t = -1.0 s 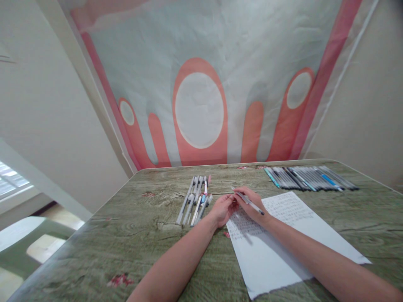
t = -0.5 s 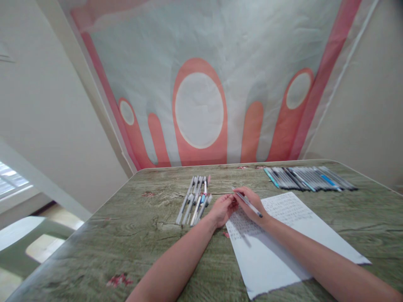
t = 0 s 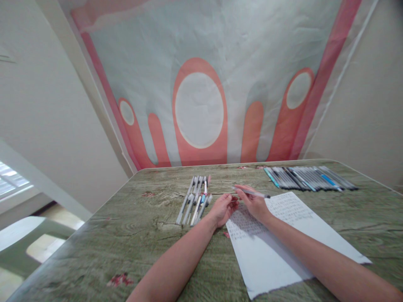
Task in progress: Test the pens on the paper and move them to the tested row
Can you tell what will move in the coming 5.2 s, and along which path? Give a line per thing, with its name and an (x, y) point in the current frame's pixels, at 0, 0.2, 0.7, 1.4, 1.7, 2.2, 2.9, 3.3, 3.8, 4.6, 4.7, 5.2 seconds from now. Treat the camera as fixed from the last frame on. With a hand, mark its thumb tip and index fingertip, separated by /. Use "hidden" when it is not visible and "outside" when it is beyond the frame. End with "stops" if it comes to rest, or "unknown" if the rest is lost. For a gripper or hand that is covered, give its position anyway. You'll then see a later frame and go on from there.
clear pen with black end: (253, 192) (254, 188) (253, 189) (252, 189) (251, 189) (251, 189) (253, 191) (252, 192) (241, 202) (240, 203) stops
left hand: (233, 196)/(233, 198) (232, 195)/(232, 197) (233, 195)/(233, 198) (233, 195)/(233, 198) (233, 196)/(233, 198) (233, 196)/(232, 198) (229, 201)/(228, 194) (225, 194)/(228, 188) (220, 188)/(220, 185) (223, 189)/(225, 188) stops
right hand: (240, 192)/(236, 188) (243, 189)/(241, 189) (240, 191)/(240, 192) (240, 192)/(240, 194) (239, 192)/(239, 194) (239, 193)/(238, 195) (244, 187)/(239, 188) (244, 188)/(242, 190) (238, 201)/(232, 200) (236, 202)/(227, 198) stops

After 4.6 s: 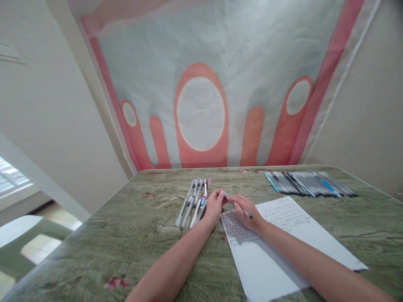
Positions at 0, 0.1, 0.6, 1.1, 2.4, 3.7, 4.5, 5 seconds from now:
clear pen with black end: (239, 206) (239, 208) (238, 208) (232, 204) (261, 175) (267, 182) stops
small translucent pen cap: hidden hidden hidden hidden (209, 202) (209, 202) (218, 201) (219, 201)
left hand: (223, 192)/(224, 191) (223, 192)/(224, 191) (223, 192)/(224, 191) (223, 192)/(220, 187) (237, 208)/(234, 197) (209, 207)/(206, 204) (215, 208)/(214, 204) unknown
right hand: (236, 206)/(227, 202) (236, 206)/(227, 202) (235, 207)/(225, 201) (234, 203)/(234, 205) (260, 180)/(265, 177) (229, 195)/(227, 193) (224, 201)/(219, 199) (225, 201)/(220, 199)

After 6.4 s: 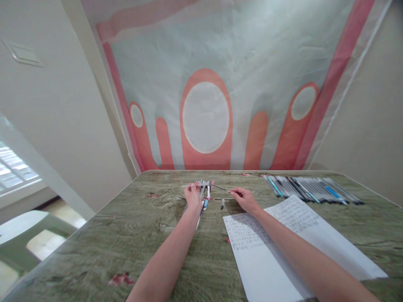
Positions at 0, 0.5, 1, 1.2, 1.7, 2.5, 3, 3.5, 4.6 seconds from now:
clear pen with black end: (192, 186) (196, 186) (216, 189) (216, 190) (214, 188) (215, 190) (216, 191) stops
left hand: (194, 184)/(194, 185) (197, 184)/(196, 185) (212, 186)/(213, 187) (213, 186)/(215, 187) (209, 187)/(212, 188) (212, 188)/(213, 187) (214, 189)/(215, 187) stops
right hand: (233, 193)/(230, 194) (235, 192)/(231, 191) (234, 191)/(231, 182) (233, 192)/(229, 182) (223, 210)/(220, 208) (232, 191)/(230, 189) (231, 193)/(230, 190) (232, 193)/(228, 191) (232, 192)/(231, 195)

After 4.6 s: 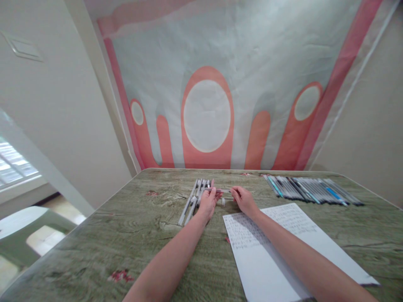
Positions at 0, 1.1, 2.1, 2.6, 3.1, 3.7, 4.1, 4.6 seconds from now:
clear pen with black end: (219, 190) (219, 191) (220, 190) (220, 191) (220, 190) (229, 192) (253, 180) (300, 209)
left hand: (216, 188)/(217, 187) (216, 188)/(216, 183) (216, 189)/(216, 182) (217, 189)/(216, 182) (217, 189)/(216, 182) (225, 191)/(227, 190) (255, 239)/(254, 219) (252, 234)/(253, 218)
right hand: (233, 191)/(232, 195) (233, 191)/(232, 193) (234, 191)/(233, 197) (234, 191)/(232, 195) (234, 190)/(234, 197) (231, 192)/(226, 188) (247, 178)/(246, 179) (282, 207)/(282, 208)

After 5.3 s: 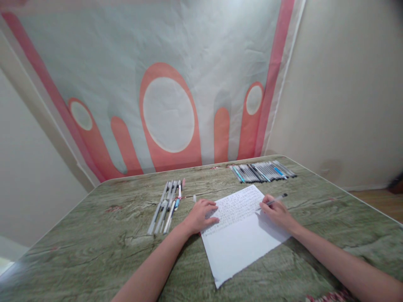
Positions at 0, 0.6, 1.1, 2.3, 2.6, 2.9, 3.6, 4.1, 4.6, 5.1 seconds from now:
clear pen with black end: (272, 202) (272, 202) (272, 203) (219, 190) (219, 190) (217, 190) (212, 196) (207, 206) stops
left hand: (218, 222)/(220, 209) (218, 222)/(220, 210) (218, 222)/(220, 210) (208, 213)/(209, 208) (189, 200)/(190, 199) (192, 202)/(191, 203) (194, 195)/(194, 197) (192, 195)/(189, 191) stops
right hand: (262, 204)/(265, 209) (262, 205)/(265, 209) (262, 205)/(265, 210) (212, 187)/(210, 188) (211, 188)/(209, 188) (211, 188)/(209, 189) (207, 192)/(205, 190) (199, 204)/(196, 200) stops

